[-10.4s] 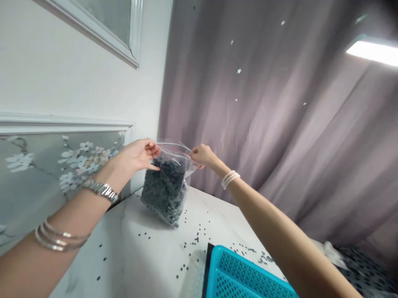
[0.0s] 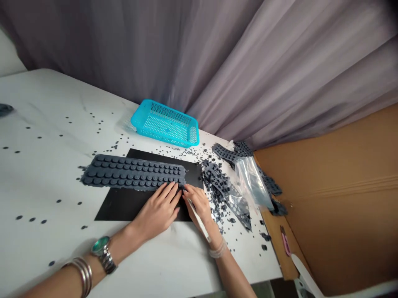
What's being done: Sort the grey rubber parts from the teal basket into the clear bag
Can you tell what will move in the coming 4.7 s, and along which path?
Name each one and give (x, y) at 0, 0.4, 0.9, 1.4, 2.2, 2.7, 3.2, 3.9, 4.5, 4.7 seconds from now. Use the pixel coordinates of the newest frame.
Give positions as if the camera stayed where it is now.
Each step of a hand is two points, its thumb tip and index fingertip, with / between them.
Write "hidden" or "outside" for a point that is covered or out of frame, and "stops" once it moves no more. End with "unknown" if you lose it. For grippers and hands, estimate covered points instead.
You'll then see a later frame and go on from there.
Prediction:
slim white hand tool: (198, 219) (197, 220) (194, 218) (201, 209) (203, 201) (192, 213) (197, 217) (195, 218) stops
right hand: (188, 196)/(183, 194) (185, 196)/(180, 195) (184, 196)/(179, 195) (190, 189)/(187, 187) (196, 183)/(193, 181) (180, 191)/(176, 190) (186, 195)/(182, 194) (181, 197)/(176, 196) stops

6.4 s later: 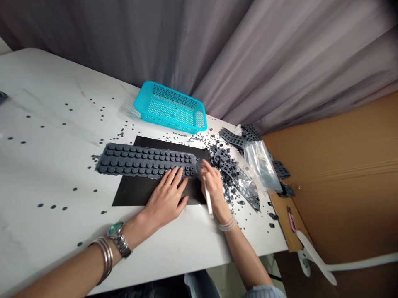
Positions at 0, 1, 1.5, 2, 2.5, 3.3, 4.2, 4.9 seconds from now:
studded grey rubber sheet: (147, 161) (148, 161) (155, 162) (156, 161) (155, 161) (154, 162) hidden (155, 161)
slim white hand tool: (208, 199) (203, 199) (212, 184) (206, 189) (214, 175) (207, 192) (217, 183) (199, 194)
right hand: (202, 177)/(196, 175) (190, 175)/(184, 176) (203, 168)/(199, 168) (193, 173)/(189, 173) (206, 164)/(202, 163) (201, 172)/(197, 172) (207, 170)/(203, 168) (188, 173)/(183, 175)

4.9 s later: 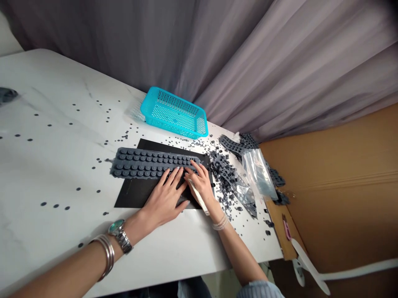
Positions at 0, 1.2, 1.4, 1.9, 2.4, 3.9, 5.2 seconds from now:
slim white hand tool: (200, 199) (201, 193) (212, 189) (201, 199) (214, 190) (209, 190) (200, 203)
left hand: (190, 200)/(189, 179) (191, 201)/(191, 179) (190, 201)/(191, 179) (190, 201)/(189, 181) (190, 201)/(190, 179) (180, 193)/(182, 174) (177, 199)/(180, 180)
right hand: (189, 177)/(184, 179) (197, 172)/(192, 171) (201, 173)/(197, 171) (189, 178)/(184, 179) (199, 177)/(195, 176) (198, 176)/(195, 172) (187, 181)/(184, 181)

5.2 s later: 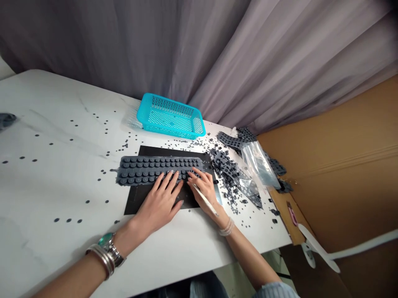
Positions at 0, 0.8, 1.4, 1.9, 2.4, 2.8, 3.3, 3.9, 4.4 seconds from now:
slim white hand tool: (206, 201) (210, 198) (198, 205) (199, 198) (194, 193) (204, 202) (198, 207) (208, 184) (208, 197)
right hand: (191, 181)/(188, 182) (195, 179)/(192, 179) (192, 181)/(186, 181) (185, 181)/(182, 180) (189, 173)/(184, 173) (187, 184)/(182, 184) (185, 186)/(179, 185) (203, 171)/(199, 170) (193, 182)/(191, 177)

